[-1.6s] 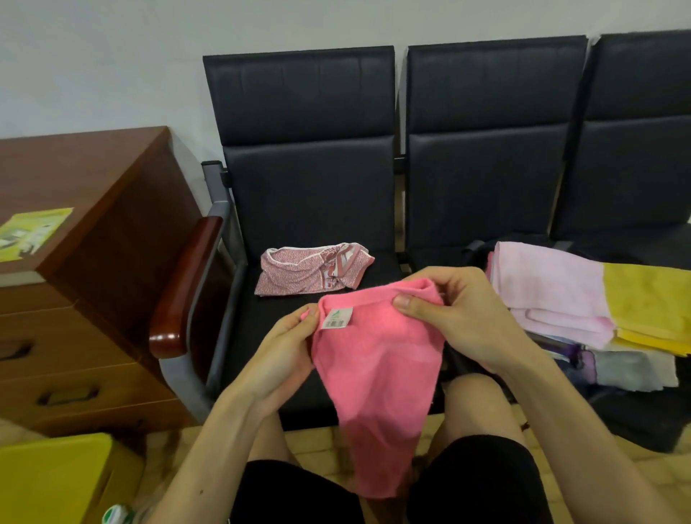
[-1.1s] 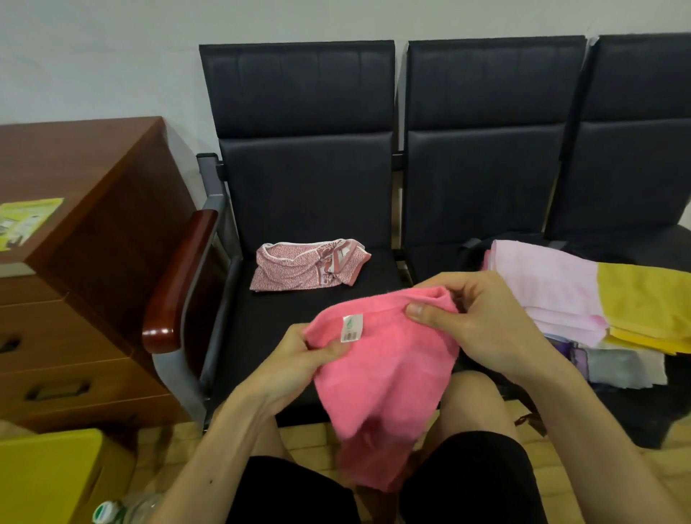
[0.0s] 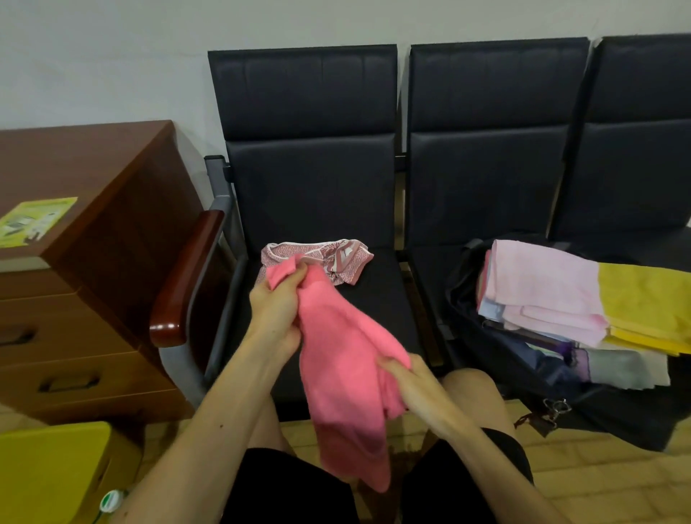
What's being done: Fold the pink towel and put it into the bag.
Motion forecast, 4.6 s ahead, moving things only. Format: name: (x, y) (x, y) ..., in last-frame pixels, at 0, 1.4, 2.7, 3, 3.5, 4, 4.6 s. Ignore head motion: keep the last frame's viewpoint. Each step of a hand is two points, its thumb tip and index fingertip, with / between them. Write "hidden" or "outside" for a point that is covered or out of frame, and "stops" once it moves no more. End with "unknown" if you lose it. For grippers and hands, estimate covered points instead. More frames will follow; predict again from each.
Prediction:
bright pink towel: (348, 373) (383, 368) (367, 311) (387, 318) (375, 303) (379, 316) (370, 331)
left hand: (309, 265)/(309, 265) (370, 304)/(389, 319) (299, 215)/(332, 222) (320, 230)/(323, 199) (331, 245)/(330, 224) (330, 256)/(340, 235) (325, 256)/(334, 245)
right hand: (374, 360)/(381, 381) (449, 301)/(395, 328) (422, 217)/(430, 262) (433, 227)/(458, 265) (441, 244)/(435, 214) (448, 244)/(450, 225) (435, 297)/(448, 291)

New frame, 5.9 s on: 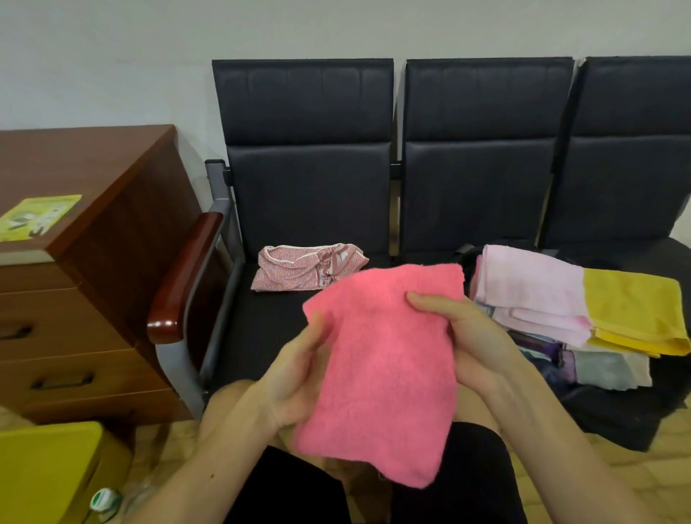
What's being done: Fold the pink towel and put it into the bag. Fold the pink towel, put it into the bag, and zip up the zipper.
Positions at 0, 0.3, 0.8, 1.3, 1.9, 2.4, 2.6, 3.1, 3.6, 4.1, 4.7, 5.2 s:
bright pink towel: (387, 367) (376, 367) (376, 366) (357, 329) (369, 325) (406, 320) (417, 325) (522, 298) (518, 303) (532, 301) (527, 290) (527, 290)
dusty pink leaf-patterned towel: (308, 266) (308, 266) (308, 266) (308, 266) (308, 266) (308, 266) (308, 266) (308, 266) (308, 266) (308, 266) (312, 233) (308, 235)
left hand: (336, 321)/(378, 330) (353, 321)/(364, 320) (332, 319)/(341, 318) (336, 295)/(328, 268) (341, 285)/(336, 269) (399, 243)/(398, 241) (399, 244)/(402, 252) (516, 272)/(514, 273) (519, 277)/(507, 266) (431, 265)/(428, 260) (335, 263)/(329, 265) (330, 272)/(332, 274)
right hand: (404, 301)/(387, 281) (396, 305)/(383, 301) (400, 309)/(414, 297) (398, 312)/(397, 269) (415, 291)/(418, 289) (450, 345)/(442, 312) (461, 310)/(463, 294) (584, 246)/(562, 254) (567, 275)/(565, 275) (512, 267)/(532, 247) (344, 270)/(340, 263) (336, 279)/(329, 274)

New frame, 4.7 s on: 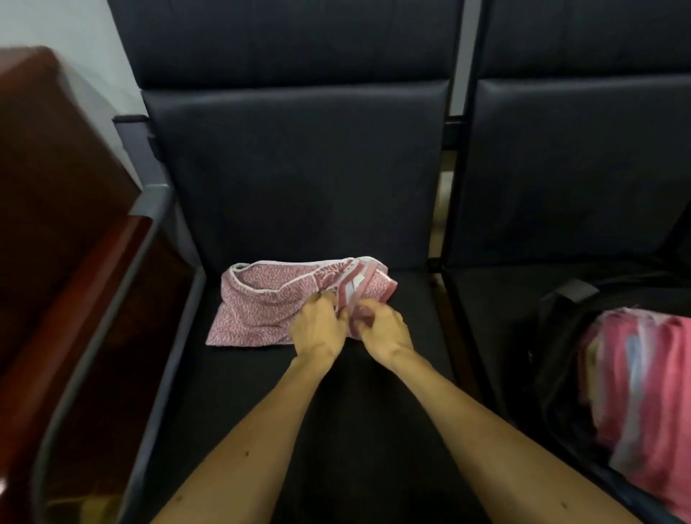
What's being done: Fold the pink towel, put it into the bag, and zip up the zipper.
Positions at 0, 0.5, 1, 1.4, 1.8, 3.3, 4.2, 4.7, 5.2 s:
dusty pink leaf-patterned towel: (297, 299) (285, 306) hidden hidden hidden hidden hidden hidden hidden
left hand: (345, 305)/(334, 307) (336, 322)/(340, 323) (283, 203)/(297, 223) unknown
right hand: (360, 322)/(353, 305) (347, 339)/(335, 324) (359, 234)/(377, 253) unknown

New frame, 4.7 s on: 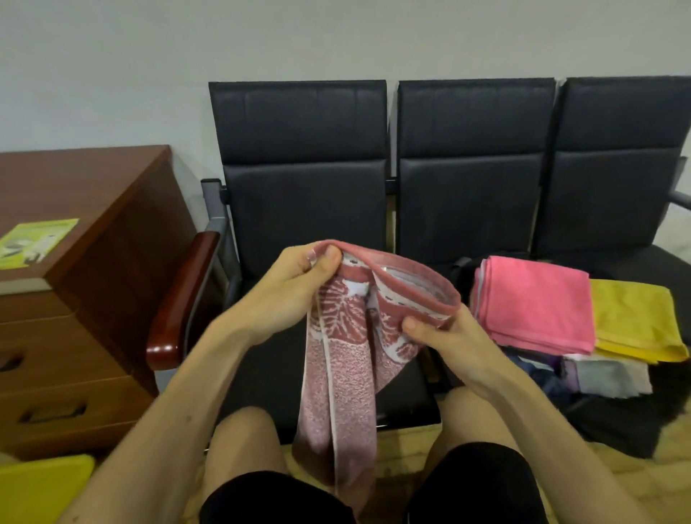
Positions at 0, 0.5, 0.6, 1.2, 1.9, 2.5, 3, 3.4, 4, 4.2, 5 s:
dusty pink leaf-patterned towel: (351, 357) (378, 351) (383, 350) (356, 367) (393, 369) (343, 392) (355, 341) (368, 323) (359, 325) (351, 327) (367, 315)
left hand: (340, 248)/(362, 264) (319, 225)/(343, 244) (326, 219)/(345, 246) (285, 223)/(298, 252) (373, 370)/(378, 372) (316, 286)/(332, 295) (346, 282)/(351, 244) (346, 247)/(320, 212) (343, 244)/(342, 194) (335, 247)/(335, 204) (322, 256)/(308, 244)
right hand: (396, 317)/(397, 291) (443, 234)/(413, 277) (451, 236)/(418, 271) (398, 365)/(374, 354) (430, 278)/(409, 279) (423, 306)/(413, 309) (398, 287)/(387, 278) (431, 237)/(417, 237) (392, 265)/(410, 256) (387, 267)/(403, 255) (435, 213)/(422, 203)

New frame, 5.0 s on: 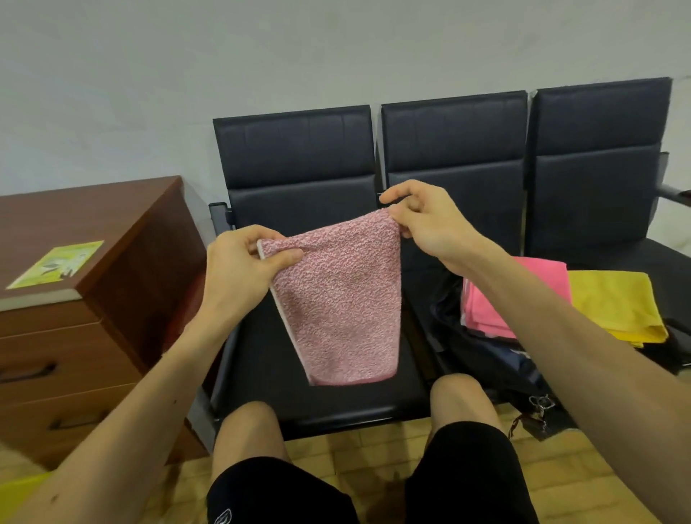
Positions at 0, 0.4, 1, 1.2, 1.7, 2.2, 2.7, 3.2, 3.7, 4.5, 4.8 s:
dusty pink leaf-patterned towel: (341, 297) (348, 313) (340, 325) (350, 332) (367, 348) (369, 321) (375, 312) (460, 303) (602, 317) (597, 303) (597, 295)
left hand: (299, 249)/(288, 240) (323, 249)/(318, 241) (297, 225)/(285, 228) (282, 239)/(299, 250) (335, 294)/(348, 305) (335, 291)/(340, 295) (343, 291)/(343, 276) (424, 251)/(432, 236) (571, 319)/(557, 275) (577, 313)/(555, 277) (580, 298)/(555, 267)
right hand: (393, 209)/(381, 201) (413, 227)/(402, 222) (362, 325)/(350, 315) (368, 298)/(354, 290) (380, 302)/(373, 306) (399, 291)/(410, 258) (417, 289)/(419, 272) (525, 284)/(487, 280) (631, 312)/(627, 311) (611, 301)/(630, 304) (612, 302)/(656, 292)

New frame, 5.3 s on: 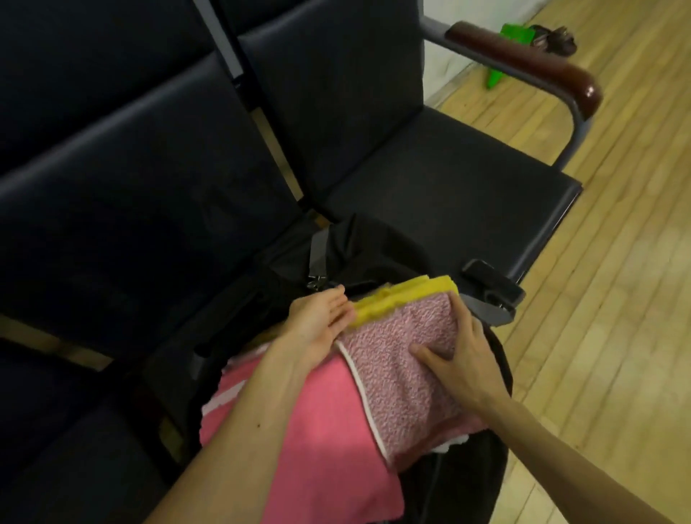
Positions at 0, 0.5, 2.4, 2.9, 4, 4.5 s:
dusty pink leaf-patterned towel: (405, 376) (378, 378) (430, 365) (430, 365) (430, 365) hidden
black duffel bag: (356, 292) (394, 266) (317, 360) (351, 346) (373, 358) (393, 366)
left hand: (347, 294)/(349, 294) (379, 229)/(381, 245) outside (245, 424)/(261, 424) outside/(460, 497) (401, 469)/(412, 473)
right hand: (408, 345)/(453, 287) (377, 342)/(405, 286) (549, 225)/(506, 223) (437, 496)/(451, 499) (523, 492)/(498, 510) outside

